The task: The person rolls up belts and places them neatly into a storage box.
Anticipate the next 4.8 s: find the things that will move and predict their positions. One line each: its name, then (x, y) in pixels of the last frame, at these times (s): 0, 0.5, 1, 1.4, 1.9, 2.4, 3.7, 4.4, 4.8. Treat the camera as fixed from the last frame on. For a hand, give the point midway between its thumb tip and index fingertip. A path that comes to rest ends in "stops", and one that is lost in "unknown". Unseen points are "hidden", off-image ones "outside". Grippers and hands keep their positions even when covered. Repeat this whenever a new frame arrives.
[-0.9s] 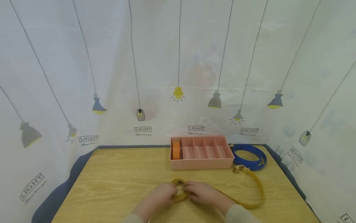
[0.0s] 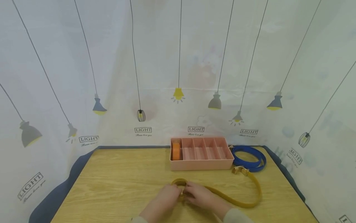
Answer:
yellow belt: (217, 192) (214, 187) (214, 187) (212, 190) (211, 190) (211, 188) (212, 189) (214, 187) (207, 185)
left hand: (178, 193) (173, 193) (178, 194) (178, 191) (171, 194) (178, 195) stops

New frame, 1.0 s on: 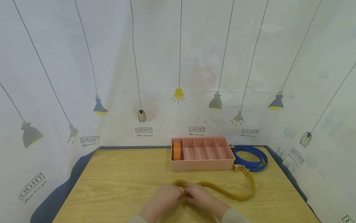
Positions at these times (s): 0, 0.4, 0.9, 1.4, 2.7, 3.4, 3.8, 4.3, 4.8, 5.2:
yellow belt: (215, 187) (214, 190) (212, 190) (212, 188) (213, 189) (215, 188) (208, 186) (210, 188) (204, 186) (205, 184)
right hand: (184, 194) (184, 192) (185, 191) (185, 191) (186, 194) (189, 193) (187, 196) (188, 197) stops

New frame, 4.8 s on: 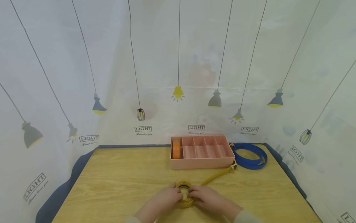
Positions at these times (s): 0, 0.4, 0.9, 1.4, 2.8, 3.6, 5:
yellow belt: (204, 184) (204, 183) (209, 184) (207, 184) (192, 185) (189, 189) (188, 189)

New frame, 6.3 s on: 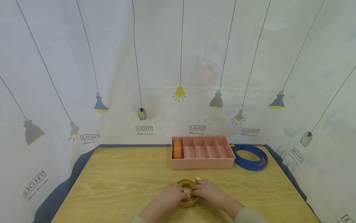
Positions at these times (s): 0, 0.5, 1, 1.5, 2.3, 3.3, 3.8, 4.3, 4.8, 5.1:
yellow belt: (188, 192) (188, 191) (189, 191) (188, 189) (191, 186) (190, 170) (191, 152) (191, 146) stops
left hand: (184, 196) (188, 197) (188, 197) (190, 198) (190, 189) (189, 164) (191, 150) (190, 141) (189, 141) (189, 145)
right hand: (194, 190) (193, 191) (194, 191) (193, 190) (198, 176) (191, 178) (192, 159) (192, 149) stops

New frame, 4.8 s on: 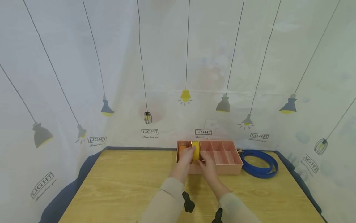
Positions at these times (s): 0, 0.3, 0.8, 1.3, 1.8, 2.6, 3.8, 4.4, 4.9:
left hand: (194, 145) (195, 149) (194, 153) (194, 152) (194, 150) (193, 151) (186, 165) (196, 172) (205, 178)
right hand: (196, 153) (197, 154) (197, 156) (198, 156) (199, 154) (199, 155) (218, 171) (248, 168) (250, 170)

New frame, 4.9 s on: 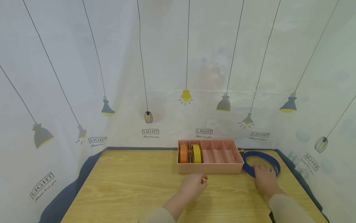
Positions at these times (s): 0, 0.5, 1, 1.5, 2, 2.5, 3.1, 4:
blue belt: (261, 164) (263, 173) (266, 187) (244, 191) (222, 194) (208, 194) (208, 197) (212, 202)
left hand: (206, 177) (212, 185) (210, 189) (204, 196) (195, 198) (192, 196) (190, 195) (195, 194)
right hand: (251, 168) (251, 176) (248, 189) (234, 199) (213, 205) (198, 202) (194, 197) (205, 182)

